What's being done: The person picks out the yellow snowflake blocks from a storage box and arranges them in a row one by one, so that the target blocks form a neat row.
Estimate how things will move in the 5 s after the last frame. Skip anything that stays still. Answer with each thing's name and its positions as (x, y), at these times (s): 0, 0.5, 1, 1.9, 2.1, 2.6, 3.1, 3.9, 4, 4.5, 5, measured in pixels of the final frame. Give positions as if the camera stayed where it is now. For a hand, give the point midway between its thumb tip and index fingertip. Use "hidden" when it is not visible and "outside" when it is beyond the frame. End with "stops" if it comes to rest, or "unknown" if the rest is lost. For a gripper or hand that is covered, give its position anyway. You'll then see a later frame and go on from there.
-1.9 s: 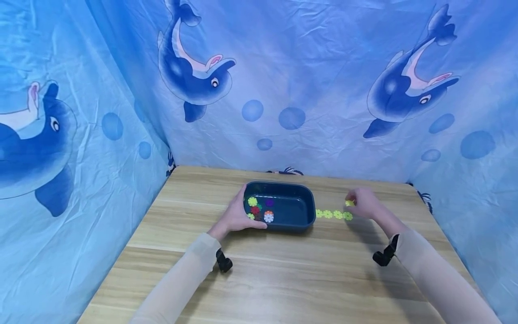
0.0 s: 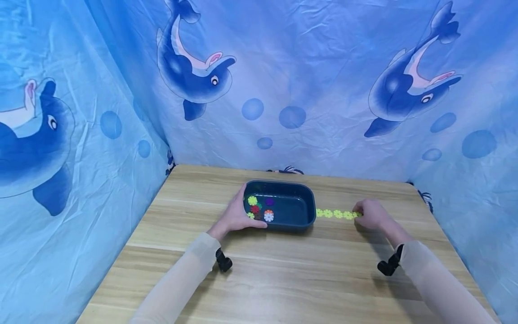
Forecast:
yellow snowflake block: (251, 216) (251, 216) (251, 216) (251, 216) (251, 216) (251, 216) (251, 216) (251, 215) (252, 214) (260, 203) (280, 198)
right hand: (353, 217) (349, 207) (331, 193) (278, 190) (268, 193) (248, 206) (243, 214) (243, 218) (243, 218) (251, 206) (273, 200)

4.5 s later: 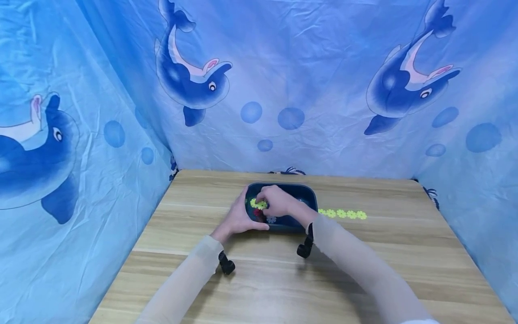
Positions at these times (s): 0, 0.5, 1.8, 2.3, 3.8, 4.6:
yellow snowflake block: (261, 205) (282, 199) (329, 196) (346, 201) (371, 214) (369, 215)
right hand: (253, 208) (275, 201) (324, 198) (340, 204) (367, 216) (367, 218)

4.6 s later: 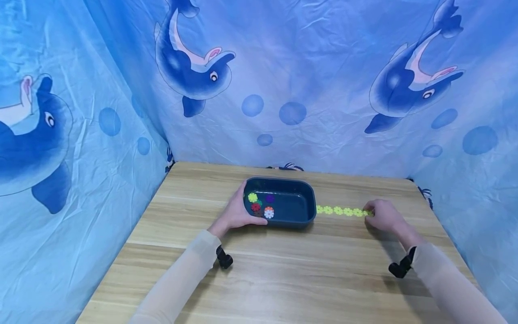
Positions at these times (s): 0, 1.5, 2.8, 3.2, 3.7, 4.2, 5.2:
right hand: (364, 216) (342, 192) (285, 180) (271, 183) (255, 186) (247, 192) (249, 201)

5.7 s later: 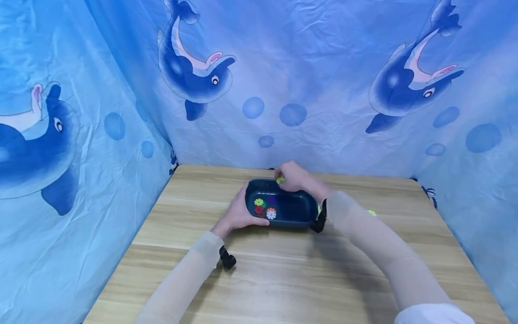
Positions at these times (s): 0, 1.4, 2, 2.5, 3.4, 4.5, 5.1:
yellow snowflake block: (280, 180) (343, 184) (356, 190) (369, 195) (383, 207) (382, 214) (380, 213)
right hand: (272, 183) (338, 185) (352, 192) (364, 197) (380, 210) (381, 217) (377, 217)

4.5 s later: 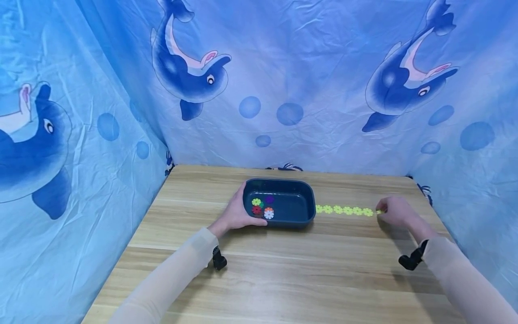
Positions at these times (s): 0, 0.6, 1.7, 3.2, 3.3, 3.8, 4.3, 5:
right hand: (378, 215) (374, 215) (337, 182) (255, 192) (253, 193) (249, 198) (247, 205) (248, 205)

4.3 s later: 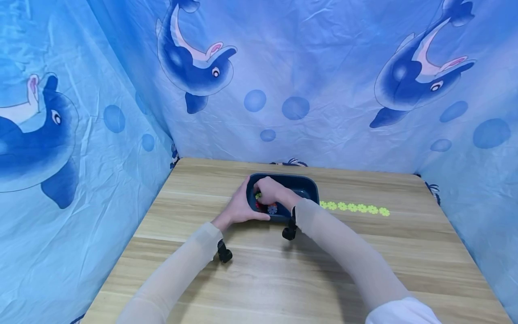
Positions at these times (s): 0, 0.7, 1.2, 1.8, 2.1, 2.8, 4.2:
yellow snowflake block: (259, 196) (259, 195) (272, 182) (309, 177) (327, 179) (362, 185) (396, 206)
right hand: (250, 199) (251, 200) (265, 186) (303, 180) (319, 183) (356, 188) (393, 210)

